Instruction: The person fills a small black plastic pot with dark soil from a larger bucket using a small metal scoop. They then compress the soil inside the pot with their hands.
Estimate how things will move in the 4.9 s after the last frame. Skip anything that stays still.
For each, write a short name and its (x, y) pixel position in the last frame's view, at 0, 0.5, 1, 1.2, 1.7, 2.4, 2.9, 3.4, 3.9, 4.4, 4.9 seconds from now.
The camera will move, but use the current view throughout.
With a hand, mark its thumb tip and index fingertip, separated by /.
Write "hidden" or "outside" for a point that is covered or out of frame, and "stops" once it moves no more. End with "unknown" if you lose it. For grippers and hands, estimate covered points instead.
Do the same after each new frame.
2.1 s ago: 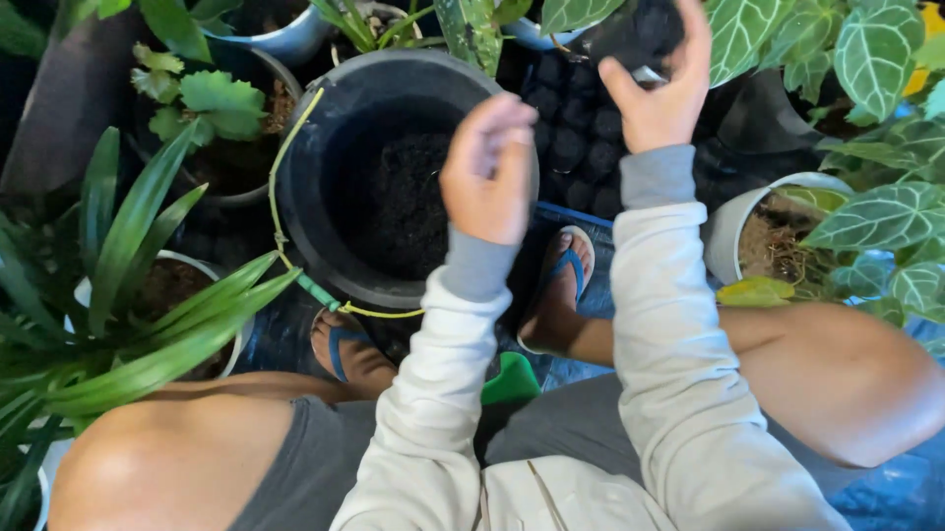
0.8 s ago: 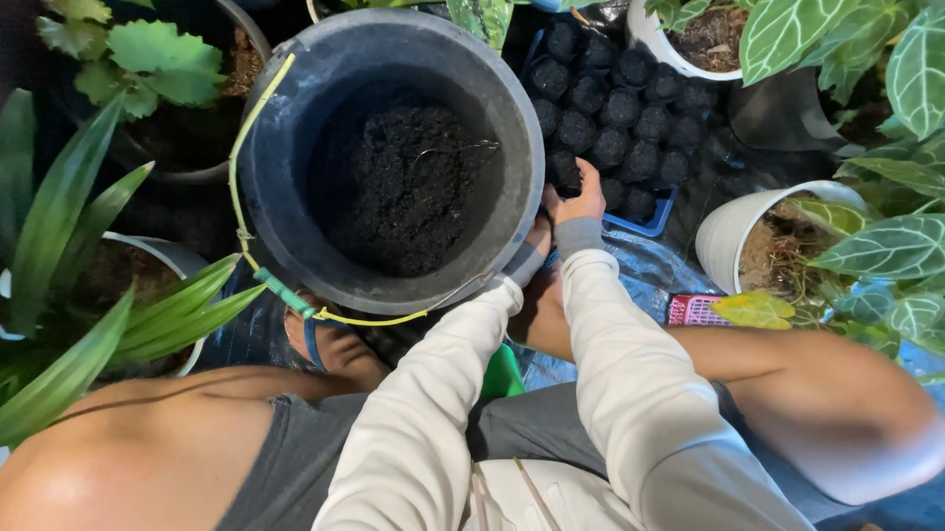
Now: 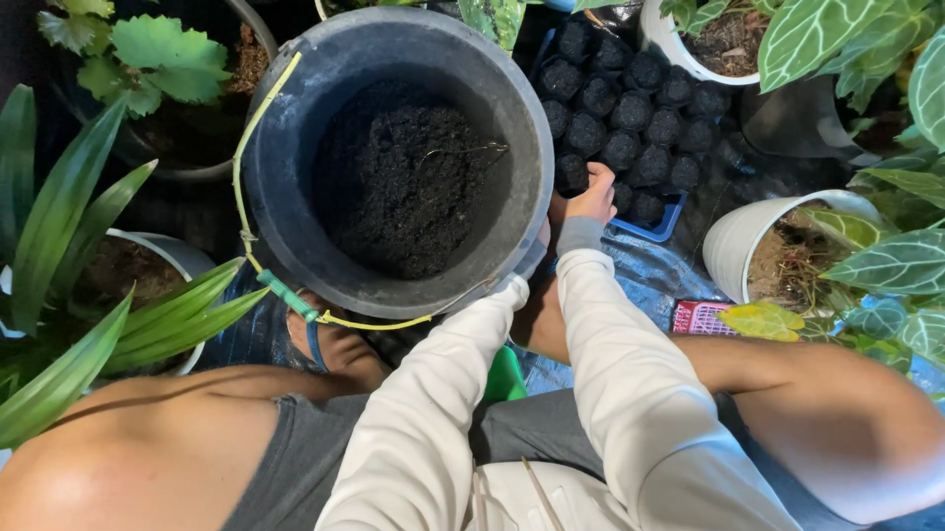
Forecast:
left hand: (435, 260)/(430, 260) (553, 204)/(553, 216) (585, 199)/(581, 192) (618, 200)/(622, 170) (202, 208)/(184, 137) (252, 105)/(250, 66) (231, 102)/(292, 57) (321, 114)/(267, 89) (296, 117)/(256, 84) (270, 125)/(236, 80) (331, 116)/(315, 95)
right hand: (550, 188)/(590, 168) (554, 191)/(589, 167) (683, 132)/(663, 131) (703, 70)/(702, 58) (210, 407)/(128, 292) unknown

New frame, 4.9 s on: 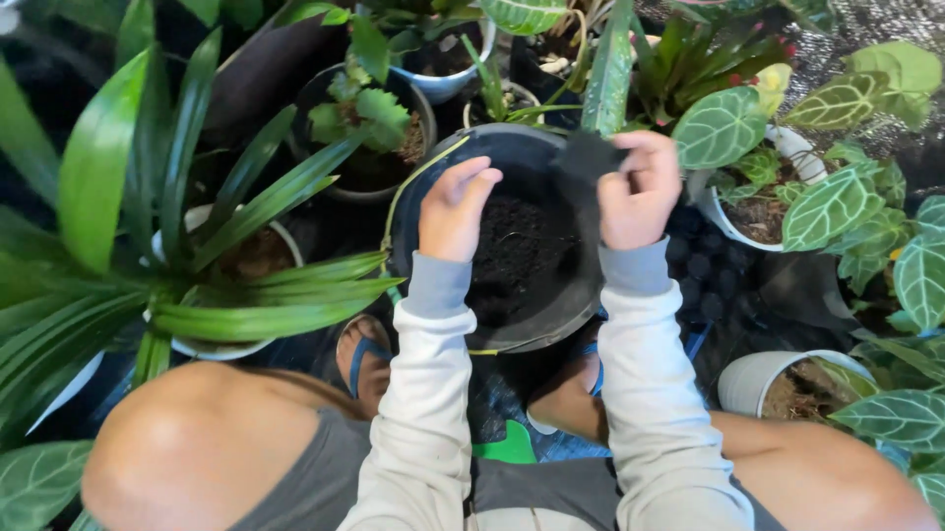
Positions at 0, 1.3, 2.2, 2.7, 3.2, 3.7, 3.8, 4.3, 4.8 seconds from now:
small black plastic planting bag with holes: (586, 165) (418, 225) (407, 206) (425, 206) (431, 204) (437, 207) (438, 206) (439, 205) (447, 202)
metal spoon: hidden hidden (466, 201) (492, 240) (480, 275) (520, 254) (505, 240) (510, 218) (517, 192)
dark gray soil bucket with yellow handle: (502, 237) (502, 237) (500, 225) (500, 226) (497, 219) (501, 218) (499, 219) (500, 223) (492, 223)
left hand: (502, 172)/(489, 159) (390, 173)/(378, 163) (415, 155)/(388, 136) (435, 155)/(412, 134) (442, 154)/(421, 136) (447, 157)/(429, 136) (447, 156)/(428, 137) (444, 153)/(428, 131) (455, 147)/(434, 127)
right hand: (608, 183)/(615, 140) (561, 235)/(562, 237) (497, 206)/(480, 197) (512, 238)/(508, 235) (506, 271)/(496, 271) (544, 245)/(536, 246) (537, 232)/(524, 230) (487, 187)/(487, 184) (554, 208)/(547, 198)

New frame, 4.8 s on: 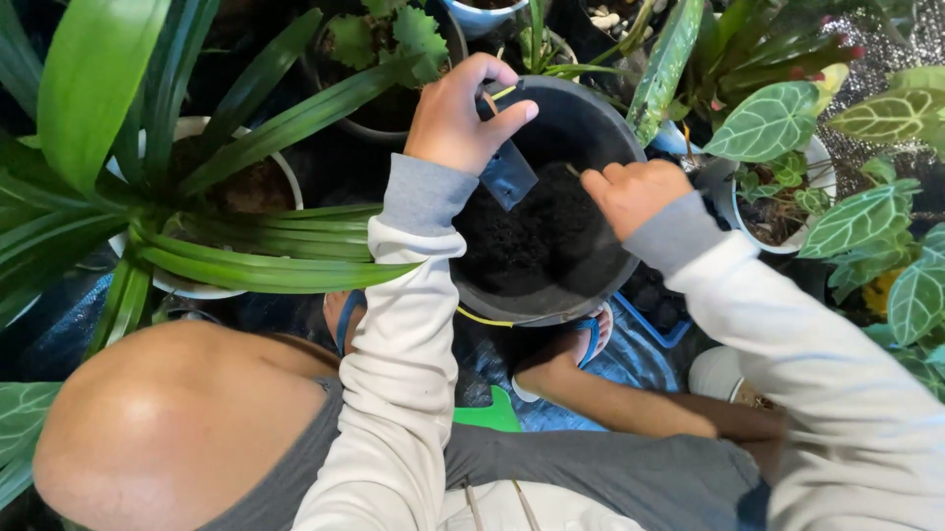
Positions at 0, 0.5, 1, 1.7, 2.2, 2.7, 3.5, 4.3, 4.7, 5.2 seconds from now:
small black plastic planting bag with holes: (506, 173) (514, 167) (524, 163) (530, 168) (538, 159) (539, 148) (627, 122) (645, 123) (626, 124) (654, 161)
metal spoon: (576, 173) (584, 184) (605, 180) (601, 188) (597, 225) stops
left hand: (529, 111)/(510, 84) (534, 105)/(519, 75) (537, 94)/(518, 68) (542, 99)/(526, 75) (537, 89)/(518, 69) (535, 71)/(518, 66) (592, 146)/(585, 141) (653, 166)/(643, 175) (624, 138)/(590, 80) (623, 146)/(624, 132)
right hand: (607, 195)/(602, 184) (615, 211)/(610, 197) (645, 214)/(637, 198) (622, 211)/(624, 204) (603, 121)/(600, 107) (569, 163)/(597, 160) (648, 160)/(674, 181) (658, 158)/(643, 171) (642, 165)/(649, 161) (641, 164)/(641, 163)

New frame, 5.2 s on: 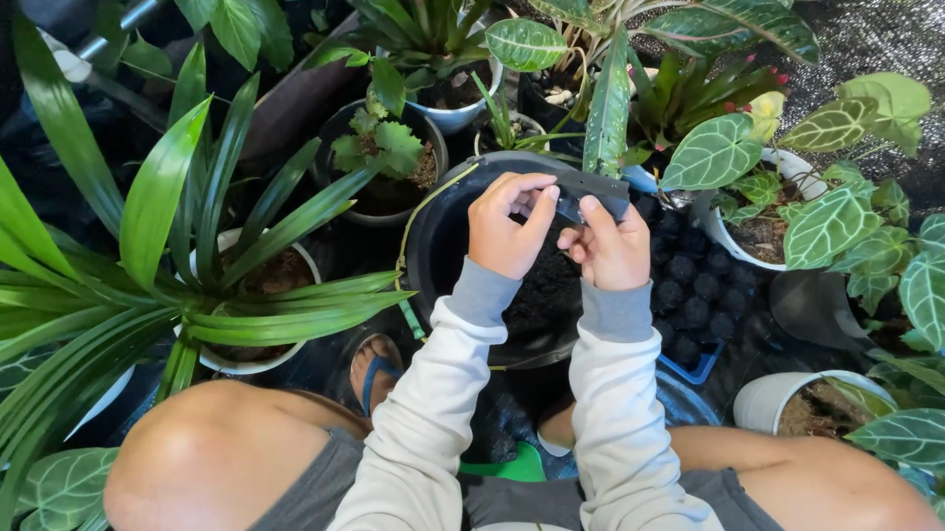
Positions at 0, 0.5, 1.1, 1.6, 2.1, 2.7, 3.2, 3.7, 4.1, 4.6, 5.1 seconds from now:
small black plastic planting bag with holes: (591, 196) (580, 203) (579, 206) (584, 198) (587, 210) (573, 198) (546, 206) (489, 185) (472, 184) (457, 187) (462, 185)
metal spoon: (571, 258) (571, 258) (571, 258) (571, 258) (571, 258) (571, 258) (571, 258) (571, 258) (567, 254) (563, 250) (570, 236)
left hand: (553, 190)/(553, 178) (542, 189)/(555, 181) (545, 187)/(550, 174) (554, 189)/(558, 176) (548, 189)/(561, 180) (539, 178)/(550, 153) (510, 181)/(515, 158) (442, 155)/(474, 150) (430, 152)/(465, 153) (419, 160)/(451, 162) (419, 158)/(450, 160)
right hand: (587, 200)/(588, 200) (607, 193)/(572, 209) (609, 197)/(601, 184) (605, 197)/(591, 196) (595, 208)/(578, 201) (604, 198)/(586, 186) (573, 193)/(553, 173) (566, 180)/(573, 185) (585, 277)/(581, 264) (572, 253)/(562, 243) (551, 260)/(550, 260)

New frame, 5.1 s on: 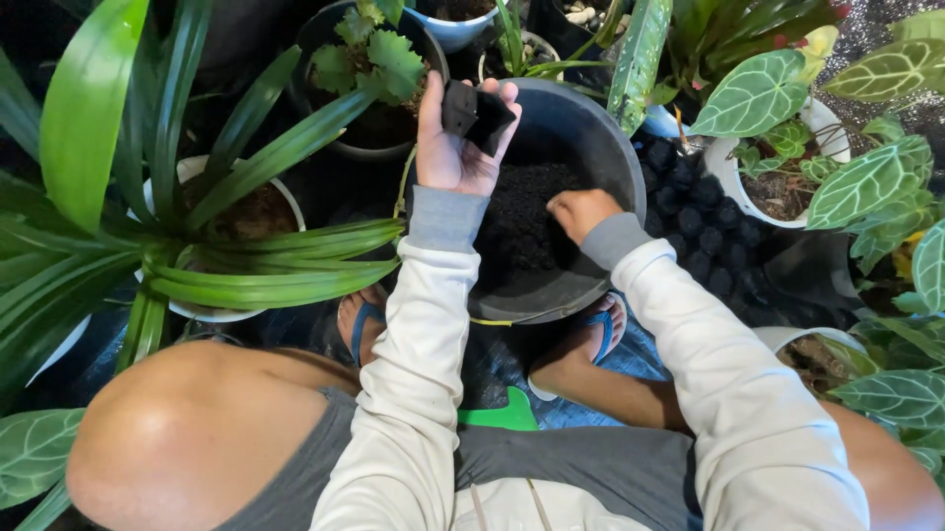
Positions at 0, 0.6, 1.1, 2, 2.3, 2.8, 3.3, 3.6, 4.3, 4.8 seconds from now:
small black plastic planting bag with holes: (477, 117) (465, 119) (499, 129) (546, 112) (541, 122) (558, 107) (559, 115) (558, 123) (577, 104) (574, 111)
metal spoon: (582, 183) (593, 165) (616, 133) (599, 123) (590, 137) (638, 108) (636, 112) (631, 117) (662, 102) (652, 112)
left hand: (428, 79)/(464, 85) (421, 70)/(451, 86) (461, 90)/(477, 102) (497, 123)/(517, 92) (497, 127)/(517, 100) (523, 134)/(515, 76) (521, 137)/(517, 95) (529, 132)/(523, 85) (530, 132)/(521, 119) (530, 129)/(524, 113)
right hand: (557, 209)/(554, 208) (620, 131)/(608, 146) (682, 79)/(661, 100) (615, 135)/(600, 129) (614, 139)/(601, 144) (666, 99)/(644, 111) (695, 77)/(668, 96) (689, 82)/(666, 97) (756, 75)/(731, 81) (725, 79)/(694, 95)

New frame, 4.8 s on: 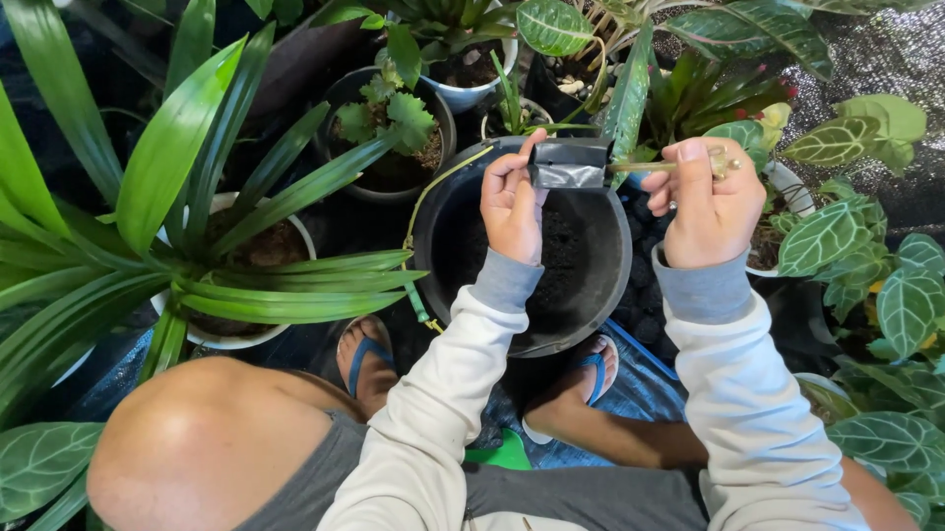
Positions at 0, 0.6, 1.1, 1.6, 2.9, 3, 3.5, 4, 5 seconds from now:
small black plastic planting bag with holes: (569, 164) (545, 156) (537, 163) (492, 154) (485, 158) (491, 162) (524, 172) (533, 177) (541, 178)
metal spoon: (635, 167) (584, 170) (565, 171) (624, 141) (596, 195) (612, 184) (631, 169) (586, 177) (599, 171)
left hand: (530, 178)/(525, 164) (510, 169)/(516, 142) (497, 168)/(504, 139) (454, 164)/(466, 140) (446, 157)/(459, 147) (453, 165)/(466, 149) (491, 171)/(497, 146) (502, 184)/(505, 158) (523, 204)/(510, 153)
right hand: (695, 142)/(670, 154) (598, 190)/(590, 184) (585, 198)/(578, 195) (675, 145)/(668, 140) (642, 161)/(628, 176) (666, 146)/(649, 162) (696, 129)/(670, 152) (604, 172)/(601, 174) (628, 158)/(614, 161)

